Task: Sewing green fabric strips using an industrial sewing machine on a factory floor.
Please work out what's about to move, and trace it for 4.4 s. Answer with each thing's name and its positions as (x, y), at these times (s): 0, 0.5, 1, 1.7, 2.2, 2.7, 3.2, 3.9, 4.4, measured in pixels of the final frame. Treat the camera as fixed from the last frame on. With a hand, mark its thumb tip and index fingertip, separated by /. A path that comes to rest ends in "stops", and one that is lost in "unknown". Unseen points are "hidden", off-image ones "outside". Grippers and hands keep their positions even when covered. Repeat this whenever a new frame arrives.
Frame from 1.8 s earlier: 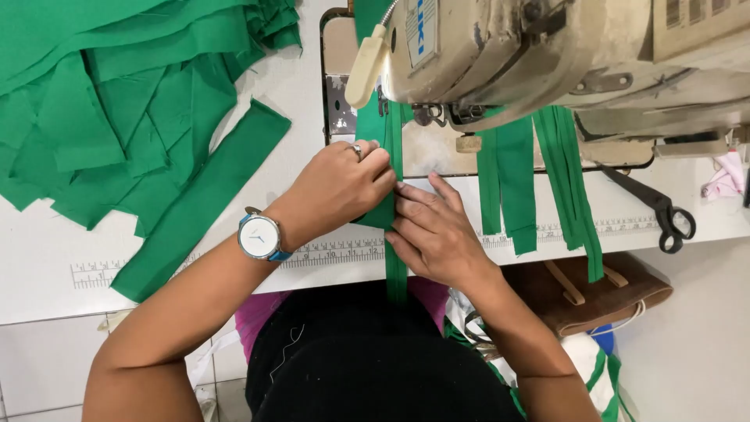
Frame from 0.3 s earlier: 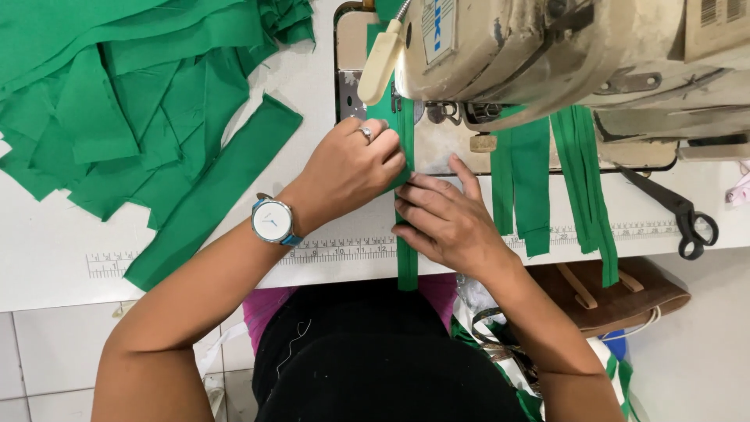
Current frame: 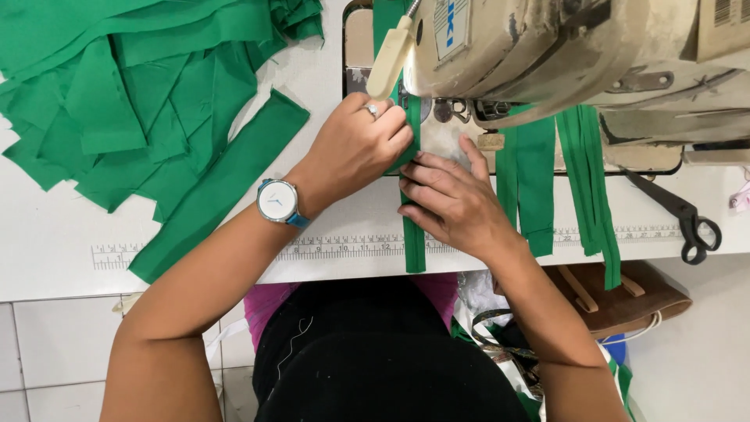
wide green fabric strip: (388, 41) (388, 111) (390, 115) (391, 119) (390, 110) (391, 99) (391, 101) (385, 27) (383, 29)
narrow green zipper tape: (414, 135) (415, 125) (416, 125) (416, 126) (415, 113) stops
left hand: (406, 131)/(395, 136) (416, 160)/(414, 168) (409, 169)/(409, 176) (414, 176)/(418, 175) (403, 159)/(403, 158) (408, 142)/(408, 142) (407, 153)/(400, 160) (403, 146)/(397, 141) (391, 112)/(391, 125)
right hand: (398, 208)/(400, 187) (399, 238)/(405, 227) (403, 235)/(407, 225) (401, 232)/(405, 222) (399, 213)/(405, 199) (399, 207)/(402, 192) (401, 228)/(404, 210) (400, 204)/(401, 185) (399, 193)/(400, 174)

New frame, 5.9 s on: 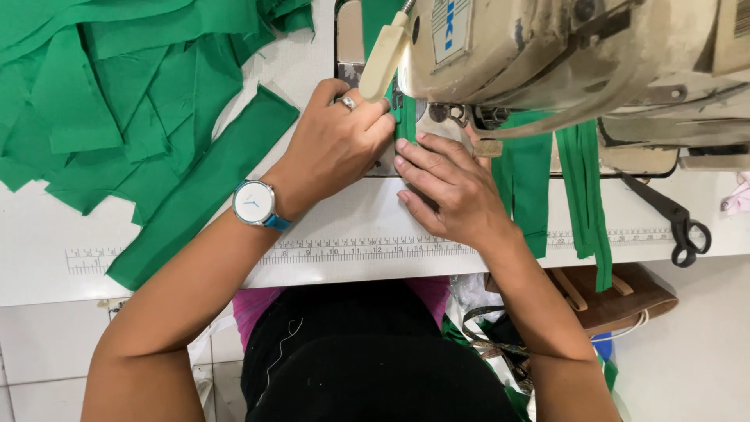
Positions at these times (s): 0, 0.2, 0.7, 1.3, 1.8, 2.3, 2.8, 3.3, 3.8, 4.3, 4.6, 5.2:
wide green fabric strip: (377, 21) (377, 17) (374, 14) (353, 21) outside outside outside outside outside stops
narrow green zipper tape: (407, 113) (406, 112) (401, 113) (373, 27) outside outside outside outside outside stops
narrow green zipper tape: hidden hidden hidden hidden hidden hidden hidden hidden (590, 168) (623, 192) (455, 263) (410, 232)
left hand: (370, 116)/(372, 134) (384, 113)/(370, 130) (379, 111)/(367, 123) (366, 116)/(360, 123) (403, 132)/(379, 79) (401, 138)/(384, 56) (408, 138)/(389, 49) (419, 119)/(397, 19) (389, 161)/(388, 89) (392, 236)/(399, 210) (425, 239)/(458, 228) (412, 271)/(422, 263)
right hand: (400, 189)/(397, 163) (399, 184)/(396, 156) (623, 165)/(612, 162) (680, 174)/(680, 158) unknown

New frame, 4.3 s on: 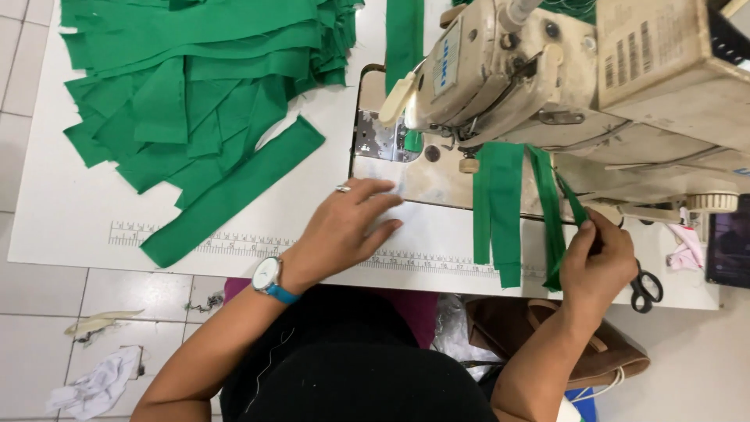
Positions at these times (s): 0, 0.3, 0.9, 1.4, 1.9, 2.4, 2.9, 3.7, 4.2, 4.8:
narrow green zipper tape: (577, 209) (446, 240) (410, 220) (407, 213) (405, 227) (392, 241) (383, 234) (388, 243) (376, 254) (369, 235)
wide green fabric strip: (234, 191) (234, 191) (234, 191) (234, 191) (234, 191) (283, 215) (229, 180) stops
wide green fabric strip: hidden hidden hidden hidden hidden hidden hidden (175, 92) (297, 222) (334, 297)
left hand: (395, 224)/(403, 201) (423, 223)/(449, 206) (409, 258)/(417, 254) (412, 240)/(420, 235) (371, 237)/(385, 223) (318, 214)/(320, 216) (218, 152)/(223, 158) (92, 100)/(97, 100) (337, 289)/(360, 273) (311, 291)/(327, 274)
right hand: (589, 225)/(587, 214) (445, 256)/(445, 244) (423, 181)/(419, 156) (423, 161)/(431, 144) (434, 162)/(435, 149) (367, 221)/(362, 211) (364, 234)/(359, 221) (374, 256)/(369, 243) (364, 297)/(355, 251) (355, 271)/(351, 250)

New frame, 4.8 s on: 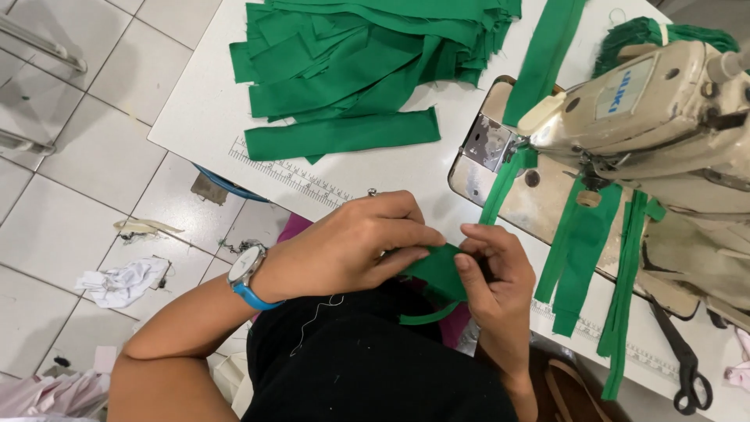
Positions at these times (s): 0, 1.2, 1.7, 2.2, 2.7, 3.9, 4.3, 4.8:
narrow green zipper tape: (486, 223) (504, 226) (503, 217) (503, 217) (496, 230) (487, 233) (489, 234) (502, 235)
wide green fabric strip: (436, 267) (480, 223) (473, 220) (472, 221) (471, 209) (462, 214) (465, 216) (499, 211)
left hand: (423, 252)/(443, 242) (496, 160)/(508, 157) (482, 165)/(502, 148) (490, 167)/(480, 168) (507, 172)/(504, 159) (503, 173)/(497, 153) (504, 169)/(495, 161) (486, 193)/(517, 193)
right hand: (459, 252)/(461, 231) (491, 213)/(497, 193) (488, 208)/(486, 200) (487, 210)/(486, 201) (509, 189)/(510, 176) (694, 279)/(673, 292) (472, 262)/(468, 241) (512, 238)/(505, 233)

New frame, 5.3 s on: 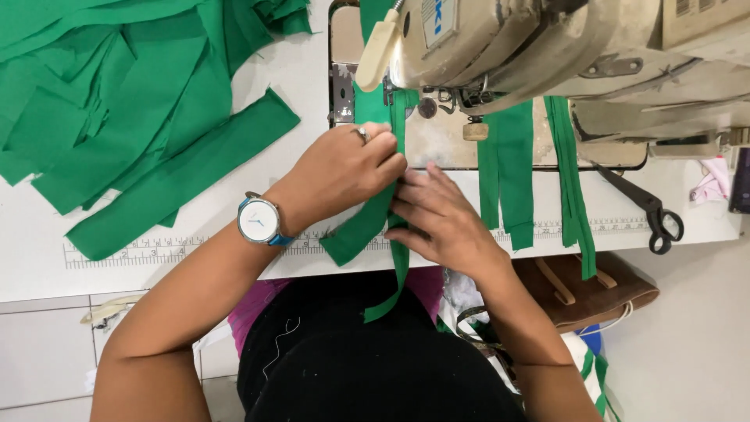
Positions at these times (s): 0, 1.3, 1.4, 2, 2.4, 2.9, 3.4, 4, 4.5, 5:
narrow green zipper tape: (398, 211) (396, 189) (397, 188) (398, 175) (400, 160) (400, 142) (401, 126) (398, 121) (397, 105) (403, 119)
wide green fabric strip: (375, 188) (376, 171) (377, 170) (375, 147) (375, 126) (374, 115) (373, 100) (379, 94) (376, 68) (383, 104)
left hand: (387, 147)/(378, 165) (396, 169)/(387, 168) (398, 168)/(387, 166) (392, 136)/(384, 137) (400, 140)/(400, 137) (397, 140)/(390, 140) (407, 140)/(408, 137) (393, 132)/(386, 138) (395, 129)/(402, 132) (406, 151)/(403, 156)
right hand: (384, 228)/(389, 203) (379, 228)/(389, 214) (380, 227)/(390, 213) (385, 198)/(396, 188) (385, 201)/(393, 183) (387, 202)/(401, 192) (386, 203)/(395, 185) (387, 206)/(395, 190) (383, 200)/(390, 185) (386, 224)/(390, 205)

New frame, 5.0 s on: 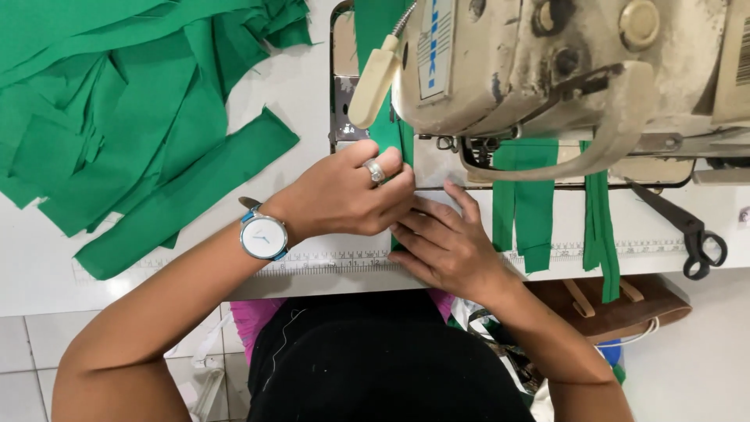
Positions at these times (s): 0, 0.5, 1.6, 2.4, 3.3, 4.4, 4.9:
narrow green zipper tape: (407, 143) (403, 142) (402, 133) (403, 129) (402, 142) (393, 25) (397, 20)
wide green fabric strip: (384, 127) (380, 127) (376, 40) (376, 28) (377, 27) (366, 22) (370, 15)
left hand: (405, 185)/(404, 186) (396, 187)/(394, 178) (405, 168)/(403, 160) (401, 149)/(412, 138) (369, 137)/(385, 133) (379, 119)/(359, 114) (415, 149)/(401, 49)
right hand: (386, 251)/(391, 231) (383, 250)/(390, 229) (387, 226)/(395, 203) (388, 211)/(395, 190) (598, 179)/(606, 193) unknown

